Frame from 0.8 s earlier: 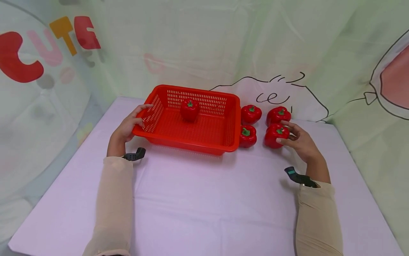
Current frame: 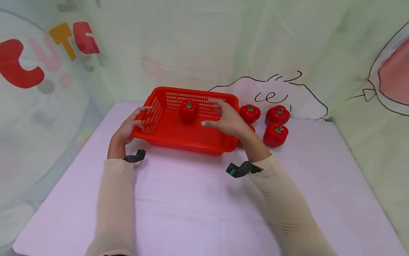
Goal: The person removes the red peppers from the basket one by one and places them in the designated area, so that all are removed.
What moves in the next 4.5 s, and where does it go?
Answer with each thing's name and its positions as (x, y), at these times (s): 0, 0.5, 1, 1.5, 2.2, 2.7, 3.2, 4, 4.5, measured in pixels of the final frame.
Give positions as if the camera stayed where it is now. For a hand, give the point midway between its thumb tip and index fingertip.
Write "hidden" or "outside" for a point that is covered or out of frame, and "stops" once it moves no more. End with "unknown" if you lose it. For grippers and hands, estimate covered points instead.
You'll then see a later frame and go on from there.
red bell pepper: (188, 112) (188, 111) (189, 111) (192, 107) (209, 106) (233, 108) (250, 109) (293, 110) (304, 133)
right hand: (217, 112) (202, 103) (200, 107) (203, 104) (219, 104) (245, 103) (262, 103) (307, 103) (322, 127)

